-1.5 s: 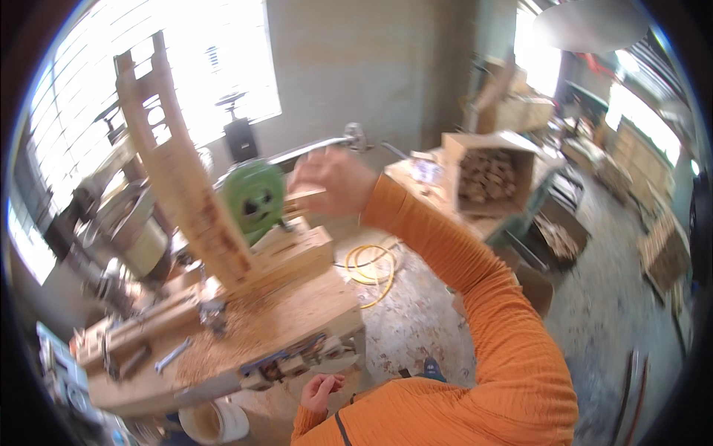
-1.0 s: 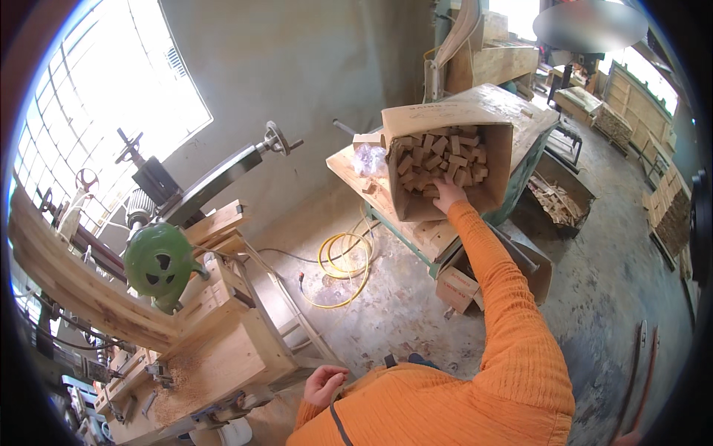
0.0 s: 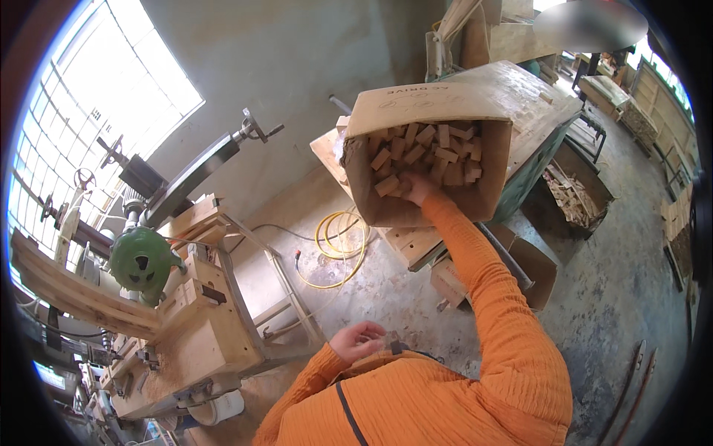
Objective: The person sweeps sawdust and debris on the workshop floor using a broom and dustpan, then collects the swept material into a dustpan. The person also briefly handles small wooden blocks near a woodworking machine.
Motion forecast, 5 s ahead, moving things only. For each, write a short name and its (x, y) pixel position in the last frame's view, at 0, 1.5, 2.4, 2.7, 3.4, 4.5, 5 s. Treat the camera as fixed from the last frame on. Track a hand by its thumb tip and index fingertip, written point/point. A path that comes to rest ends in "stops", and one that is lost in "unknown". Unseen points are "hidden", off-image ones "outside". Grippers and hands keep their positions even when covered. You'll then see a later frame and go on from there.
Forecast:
bunch of small wooden blocks: (403, 187) (349, 281) (260, 370) (216, 401) hidden hidden hidden
left hand: (380, 342)/(381, 332) (351, 284)/(348, 269) (230, 347)/(262, 344) (188, 376)/(209, 369) (178, 410)/(184, 403) (212, 406)/(215, 404) (220, 406)/(222, 403)
right hand: (402, 193)/(401, 173) (373, 281)/(372, 268) (277, 379)/(244, 357) (229, 407)/(192, 391) unknown

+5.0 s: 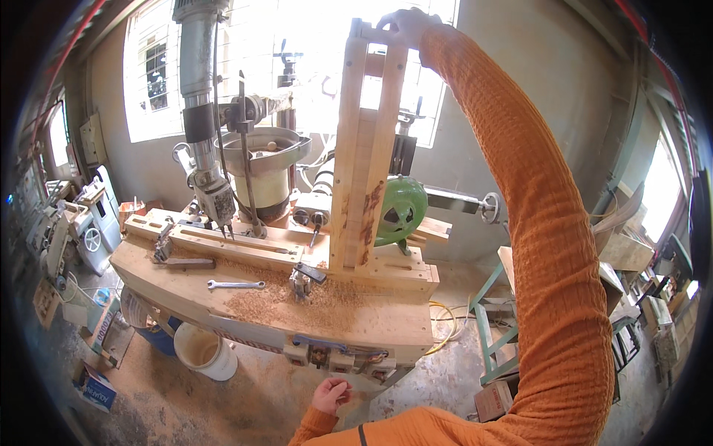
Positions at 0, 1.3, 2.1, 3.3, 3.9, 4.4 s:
bunch of small wooden blocks: hidden hidden (516, 345) (533, 352) (513, 354) (487, 348)
left hand: (342, 383)/(344, 381) (435, 382)/(435, 384) (520, 333)/(515, 332) (534, 356)/(530, 351) (517, 352)/(511, 351) (487, 348)/(479, 346)
right hand: (386, 37)/(384, 26) (560, 293)/(561, 293) (545, 308)/(546, 302) (542, 350)/(536, 346) (525, 342)/(524, 330) (494, 362)/(500, 336)

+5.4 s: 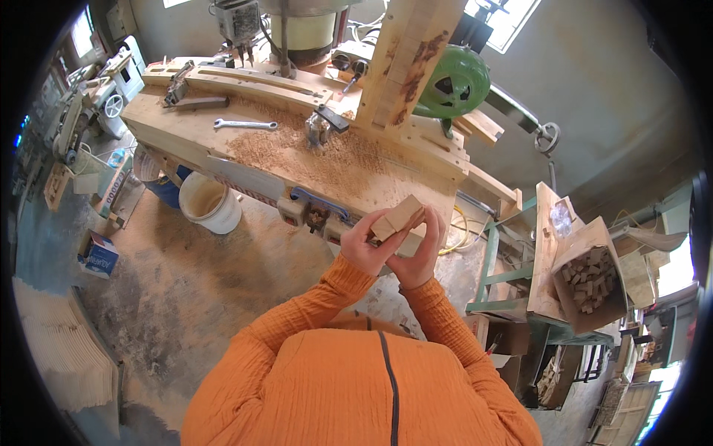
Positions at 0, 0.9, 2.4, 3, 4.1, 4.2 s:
bunch of small wooden blocks: (399, 223) (372, 122) hidden hidden hidden hidden
small wooden block: hidden hidden hidden hidden (545, 219) (551, 248)
left hand: (401, 236)/(392, 210) (318, 154)/(350, 157) (334, 253)/(343, 253) (337, 262)/(344, 261) (450, 318)/(447, 316) (452, 318)/(449, 316)
right hand: (384, 240)/(429, 208) (388, 144)/(383, 87) unknown

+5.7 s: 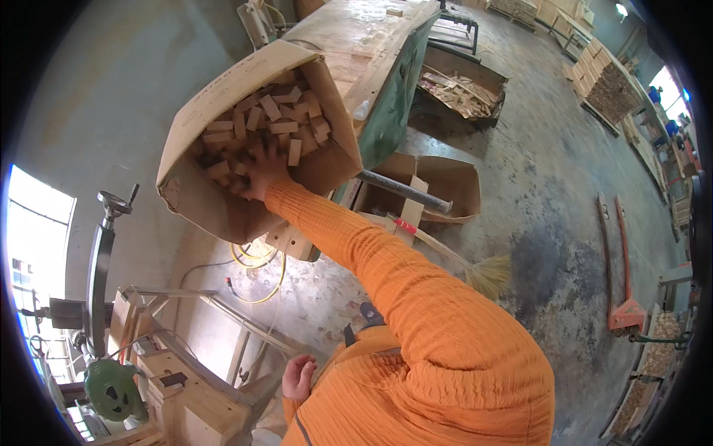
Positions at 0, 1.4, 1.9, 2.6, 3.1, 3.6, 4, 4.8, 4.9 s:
bunch of small wooden blocks: hidden (263, 287) (259, 356) (256, 367) (253, 382) outside outside hidden hidden
left hand: (309, 365)/(308, 358) (272, 336)/(267, 323) (266, 362)/(257, 351) (263, 370)/(254, 358) (258, 381)/(250, 374) outside outside outside outside
right hand: (244, 187)/(242, 157) (271, 288)/(257, 278) (276, 364)/(258, 348) (269, 369)/(245, 350) (273, 375)/(248, 363) outside outside unknown

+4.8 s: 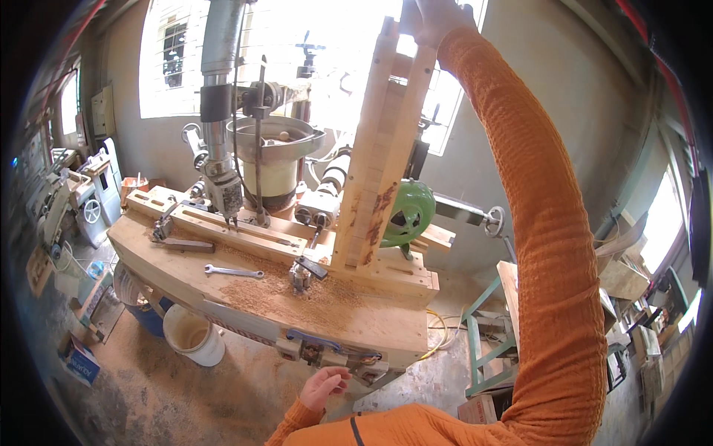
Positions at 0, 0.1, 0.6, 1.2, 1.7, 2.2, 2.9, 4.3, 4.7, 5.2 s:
bunch of small wooden blocks: (411, 18) (399, 16) (401, 21) (410, 39) (402, 36) hidden hidden hidden hidden hidden
bunch of small wooden blocks: hidden hidden hidden hidden hidden hidden hidden hidden (558, 331) (536, 344)
left hand: (335, 376)/(344, 372) (326, 379)/(334, 374) (336, 383)/(340, 377) (345, 389)/(350, 386) (329, 388)/(333, 384) (331, 391)/(333, 384) (335, 395)/(335, 389) (490, 395)/(486, 395) (524, 369)/(518, 355) (520, 357)/(515, 352)
right hand: (412, 25)/(416, 4) (406, 26)/(409, 5) (402, 37)/(413, 19) (408, 43)/(417, 28) (400, 32)/(402, 29) (395, 18)/(396, 15) (392, 26)/(395, 23) (565, 321)/(566, 312) (560, 332)/(561, 326) (539, 343)/(535, 340)

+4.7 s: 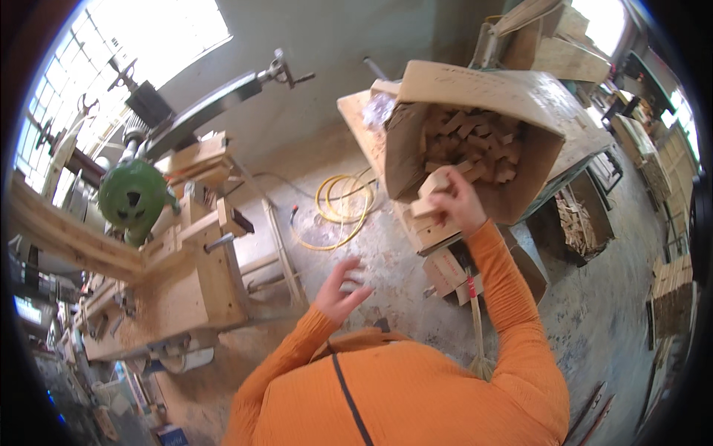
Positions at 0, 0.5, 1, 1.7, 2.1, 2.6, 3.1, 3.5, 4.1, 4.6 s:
bunch of small wooden blocks: (430, 194) (388, 232) (339, 290) (316, 288) (272, 312) (180, 344) (158, 374) (140, 372) hidden hidden
left hand: (369, 291)/(358, 262) (356, 270)/(352, 259) (348, 289)/(350, 280) (321, 289)/(312, 270) (278, 308)/(272, 300) (186, 340)/(182, 336) (137, 353)/(155, 347) (124, 355)/(136, 341) (169, 377)/(172, 370) (177, 374)/(179, 368)
right hand: (433, 197)/(435, 180) (392, 230)/(387, 224) (375, 233)/(367, 226) (342, 276)/(342, 258) (290, 330)/(277, 296) (200, 358)/(173, 333) (169, 378)/(139, 368) (148, 373)/(118, 363) unknown

